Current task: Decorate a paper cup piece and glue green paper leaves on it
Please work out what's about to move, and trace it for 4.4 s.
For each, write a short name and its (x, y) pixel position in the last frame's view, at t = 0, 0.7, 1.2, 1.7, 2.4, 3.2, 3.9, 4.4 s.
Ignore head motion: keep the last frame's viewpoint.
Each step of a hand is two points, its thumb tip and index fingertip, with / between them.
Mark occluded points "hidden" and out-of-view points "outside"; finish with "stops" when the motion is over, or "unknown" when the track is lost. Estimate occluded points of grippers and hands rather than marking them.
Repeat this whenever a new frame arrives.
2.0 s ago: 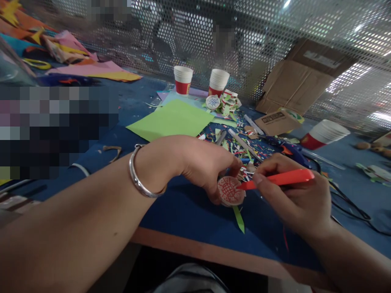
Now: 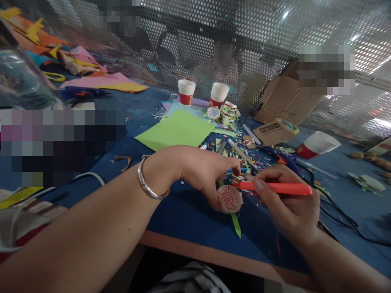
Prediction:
red marker pen: (273, 188) (289, 184) (293, 185) (311, 178) (302, 177) (235, 161) (231, 147) (236, 149)
left hand: (222, 213)/(238, 179) (246, 188)/(249, 180) (251, 186)/(246, 190) (253, 184)/(276, 151) (263, 143)/(268, 132) (232, 129)/(229, 131) (222, 136)/(222, 137) (224, 146)/(227, 143)
right hand: (256, 180)/(255, 185) (266, 175)/(267, 175) (266, 175)/(265, 176) (282, 167)/(282, 177) (277, 165)/(280, 169) (238, 180)/(240, 179) (236, 182)/(233, 183) (251, 165)/(246, 169)

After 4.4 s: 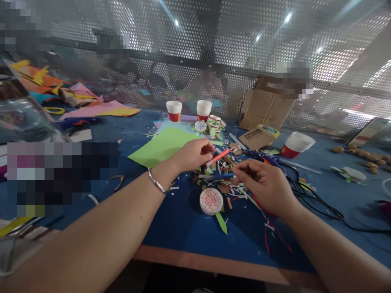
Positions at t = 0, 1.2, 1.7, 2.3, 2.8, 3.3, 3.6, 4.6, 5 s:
green paper sheet: (164, 146) (170, 147) (181, 117) (184, 141) (204, 211) (211, 214) (211, 211) (209, 209) (209, 208)
left hand: (210, 156)/(213, 152) (163, 150)/(150, 146) (164, 118)/(155, 113) (166, 126)/(180, 115) (191, 164)/(197, 139) (194, 275)/(210, 267) (189, 262)/(206, 259) (186, 245)/(180, 248) (190, 251)/(182, 255)
right hand: (233, 170)/(231, 174) (245, 162)/(244, 169) (241, 165)/(240, 171) (248, 171)/(249, 156) (266, 244)/(260, 238) (260, 262)/(257, 265) (262, 261)/(256, 264) (264, 251)/(267, 260) (262, 248)/(265, 256)

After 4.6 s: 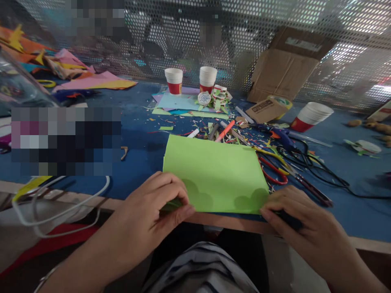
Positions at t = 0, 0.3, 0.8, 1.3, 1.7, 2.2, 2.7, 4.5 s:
left hand: (192, 205)/(186, 208) (196, 210)/(188, 214) (193, 203)/(186, 214) (193, 202)/(185, 213) (193, 203)/(212, 204) (197, 205)/(223, 215) (186, 193)/(216, 197) (207, 202)/(224, 195)
right hand: (265, 212)/(268, 219) (263, 209)/(266, 216) (263, 208)/(266, 215) (263, 208)/(268, 217) (262, 209)/(269, 218) (263, 208)/(269, 216) (260, 206)/(268, 217) (267, 206)/(270, 214)

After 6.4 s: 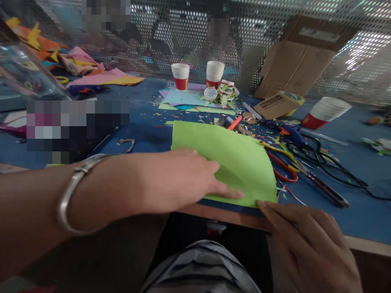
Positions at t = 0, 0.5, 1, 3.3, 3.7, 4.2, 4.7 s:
left hand: (202, 181)/(240, 192) (173, 181)/(188, 178) (166, 182)/(183, 188) (176, 204)/(185, 190) (199, 196)/(206, 190) (199, 194)/(200, 198) (212, 194)/(209, 202)
right hand: (278, 228)/(260, 205) (276, 225)/(262, 203) (275, 224)/(261, 204) (271, 227)/(265, 206) (273, 220)/(264, 205) (271, 211)/(264, 209) (268, 206)/(264, 206)

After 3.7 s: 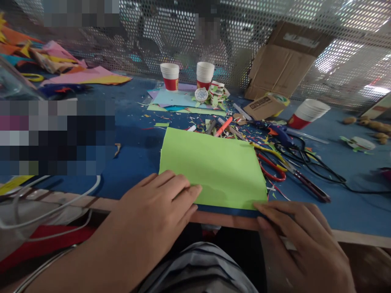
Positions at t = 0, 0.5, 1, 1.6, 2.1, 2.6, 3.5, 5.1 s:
left hand: (191, 202)/(198, 195) (191, 199)/(192, 203) (204, 198)/(201, 207) (209, 189)/(202, 196) (194, 186)/(185, 191) (191, 192)/(226, 188) (186, 195)/(225, 197) (133, 200)/(158, 194)
right hand: (265, 221)/(255, 206) (262, 212)/(256, 210) (259, 206)/(255, 207) (258, 199)/(259, 205) (256, 197)/(260, 203) (256, 198)/(260, 204) (260, 201)/(244, 194) (286, 217)/(264, 200)

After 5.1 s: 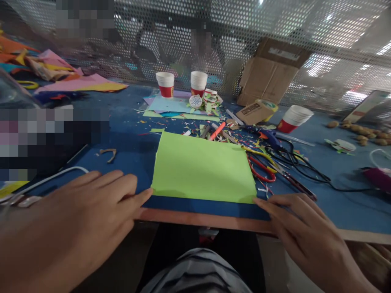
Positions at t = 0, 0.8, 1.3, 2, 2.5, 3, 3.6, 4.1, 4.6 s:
dark-handled snips: (296, 182) (296, 182) (308, 193) (296, 240) (289, 242) (290, 240) (275, 236) (260, 234) (254, 233)
left hand: (128, 205)/(153, 198) (156, 188)/(162, 193) (236, 200)/(232, 204) (226, 202)/(224, 212) (227, 204)/(228, 206) (239, 237)/(255, 207) (227, 257)/(256, 209) unknown
right hand: (277, 217)/(256, 201) (297, 193)/(292, 182) (311, 201)/(311, 196) (308, 260)/(301, 245) (300, 261)/(289, 242) (308, 264)/(283, 229) (294, 252)/(272, 226) (272, 250)/(256, 230) (277, 248)/(257, 230)

